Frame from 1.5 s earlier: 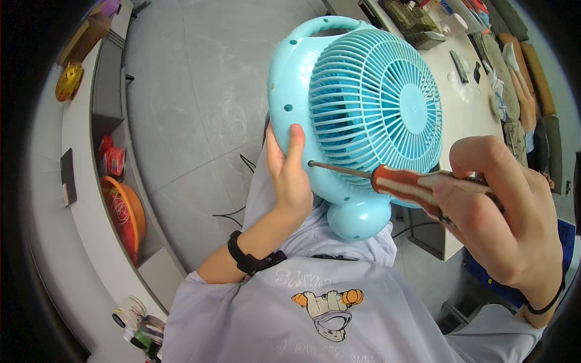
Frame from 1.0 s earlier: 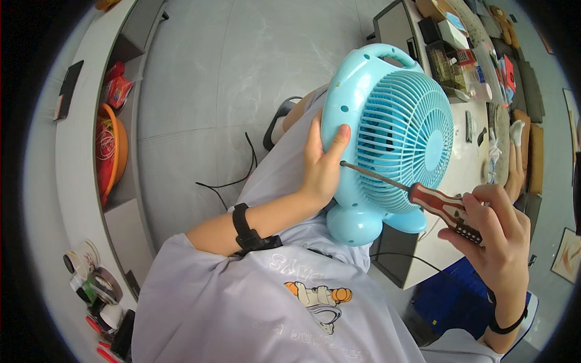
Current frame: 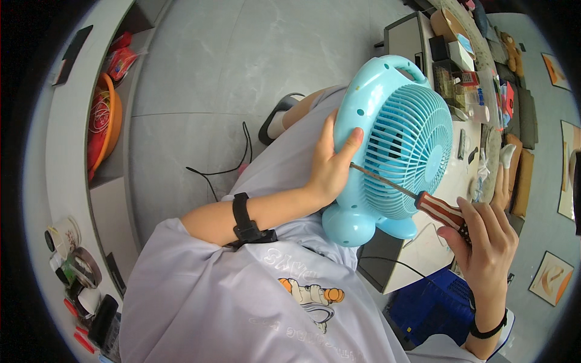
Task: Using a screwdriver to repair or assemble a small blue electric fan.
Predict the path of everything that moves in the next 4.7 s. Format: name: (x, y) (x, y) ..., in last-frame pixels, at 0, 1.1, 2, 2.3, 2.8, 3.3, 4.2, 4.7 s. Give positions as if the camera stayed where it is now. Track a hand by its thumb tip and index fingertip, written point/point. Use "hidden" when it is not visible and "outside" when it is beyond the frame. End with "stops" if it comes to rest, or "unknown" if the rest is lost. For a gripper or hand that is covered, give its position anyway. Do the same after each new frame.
screwdriver with stars-and-stripes handle: (427, 202) (422, 204) (432, 205) (450, 205) (450, 204) (445, 205) (467, 202) (452, 200)
left hand: (362, 125)/(358, 107) (358, 124)/(351, 107) (346, 116)/(350, 107) (350, 117)/(353, 108) (346, 117)/(349, 108) stops
right hand: (439, 237)/(463, 200) (431, 231)/(459, 199) (439, 237)/(469, 216) (479, 277)/(490, 237) (486, 272)/(498, 238) (477, 287)/(490, 250) (466, 268)/(488, 238) (463, 282)/(466, 259)

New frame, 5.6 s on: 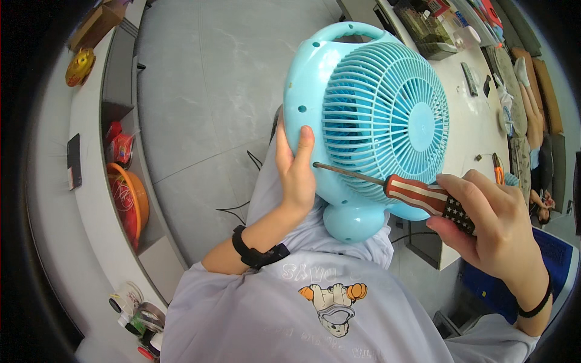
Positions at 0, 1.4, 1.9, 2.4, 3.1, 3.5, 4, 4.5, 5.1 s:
screwdriver with stars-and-stripes handle: (403, 189) (409, 196) (397, 194) (402, 192) (395, 187) (394, 200) (399, 186) (400, 184) (395, 188)
left hand: (304, 121)/(305, 105) (303, 122)/(305, 105) (298, 125)/(302, 110) (302, 122)/(306, 108) (302, 122)/(307, 108) (310, 122)/(314, 107) (312, 121)/(308, 100) stops
right hand: (435, 225)/(445, 185) (433, 219)/(446, 176) (428, 232)/(422, 192) (427, 226)/(439, 189) (426, 225)/(442, 188) (443, 216)/(439, 222) (428, 212)/(454, 175) (451, 211)/(444, 180) (437, 223)/(454, 186)

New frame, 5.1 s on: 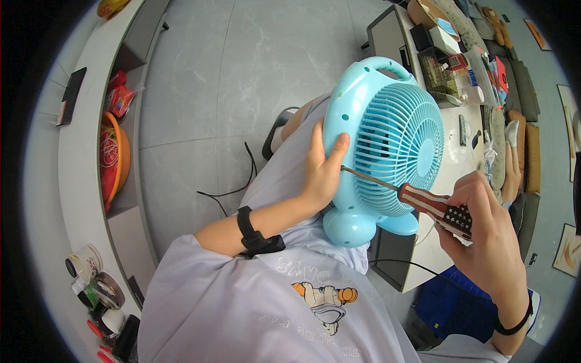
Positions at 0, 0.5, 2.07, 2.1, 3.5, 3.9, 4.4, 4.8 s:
light blue electric fan: (382, 145) (380, 147) (394, 139) stops
screwdriver with stars-and-stripes handle: (410, 195) (410, 194) hidden hidden (367, 145) (358, 141) (363, 139) hidden
left hand: (346, 130)/(340, 113) (344, 129)/(340, 113) (371, 219)/(384, 161) (375, 230)/(400, 182) (390, 206)/(376, 196) (394, 200)/(378, 195) (392, 203)/(382, 195) (371, 206)/(362, 201)
right hand: (437, 227)/(455, 199) (434, 195)/(449, 201) (400, 238)/(418, 239) (395, 238)/(415, 238) (339, 238)/(351, 227) (319, 222)/(341, 212) (366, 250)/(373, 231) (360, 219)/(356, 196)

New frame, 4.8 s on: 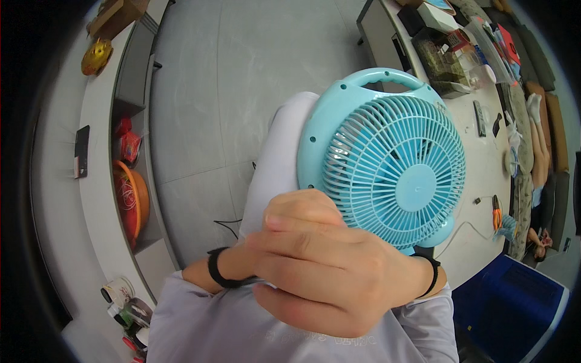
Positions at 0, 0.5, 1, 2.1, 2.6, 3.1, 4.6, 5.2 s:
screwdriver with stars-and-stripes handle: hidden hidden hidden hidden (294, 288) (317, 256) (302, 197) (335, 228)
left hand: (337, 259)/(328, 253) (338, 247)/(332, 243) (337, 236)/(330, 231) (336, 244)/(330, 240) (331, 255)/(321, 250) (345, 233)/(338, 234) (376, 255)/(364, 238) (346, 221)/(315, 180)
right hand: (279, 302)/(266, 287) (285, 283)/(273, 275) (282, 291)/(274, 268) (275, 292)/(298, 284) (283, 304)/(275, 293) (262, 287)/(274, 277) (312, 323)/(319, 298) (345, 320)/(361, 287)

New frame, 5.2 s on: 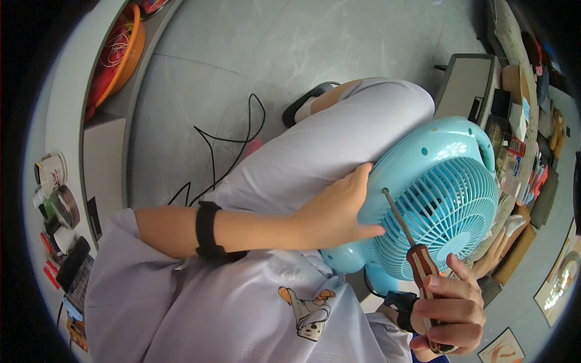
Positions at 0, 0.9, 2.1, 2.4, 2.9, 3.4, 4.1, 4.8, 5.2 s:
light blue electric fan: (427, 200) (428, 199) (418, 199) (418, 201) stops
screwdriver with stars-and-stripes handle: (419, 260) (459, 270) (454, 262) (456, 262) (458, 251) (447, 262) (451, 263) (448, 257) (449, 253)
left hand: (379, 231)/(368, 169) (392, 221)/(390, 164) (377, 209)/(387, 145) (378, 210)/(386, 140) (377, 212)/(385, 146) (377, 212)/(384, 146) (377, 211)/(383, 145) (377, 211)/(385, 147) (375, 209)/(385, 150)
right hand: (396, 349)/(432, 326) (457, 322)/(495, 303) (468, 308)/(490, 293) (480, 311)/(492, 293) (484, 277)/(488, 265) (471, 298)/(474, 293) (472, 303)/(509, 273) (462, 294)/(476, 285) (458, 284)/(473, 276)

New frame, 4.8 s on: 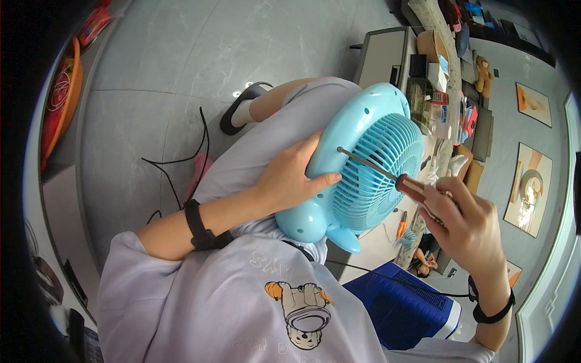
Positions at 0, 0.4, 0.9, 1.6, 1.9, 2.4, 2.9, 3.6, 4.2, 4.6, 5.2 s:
light blue electric fan: (363, 165) (363, 164) (363, 166) (365, 168) (363, 167) (365, 167) (364, 168) (366, 168) (362, 164) (369, 165) (388, 175)
screwdriver with stars-and-stripes handle: (405, 184) (404, 182) (395, 193) (405, 188) (400, 192) (408, 181) (407, 191) (415, 187) (440, 202) (423, 185) (424, 182)
left hand: (337, 175)/(329, 124) (335, 173)/(330, 126) (337, 174)/(330, 126) (338, 175)/(332, 131) (337, 174)/(330, 129) (339, 176)/(330, 130) (340, 175)/(331, 131) (341, 180)/(327, 134) (345, 188)/(327, 134) (354, 201)/(336, 140) (376, 212)/(371, 144)
right hand: (428, 207)/(434, 194) (421, 199)/(429, 192) (416, 213)/(416, 209) (428, 205)/(442, 185) (424, 212)/(424, 208) (423, 198)/(433, 182) (424, 217)/(434, 210) (426, 198)/(432, 182) (463, 215)/(458, 209) (422, 199)/(420, 185) (411, 195)/(409, 190)

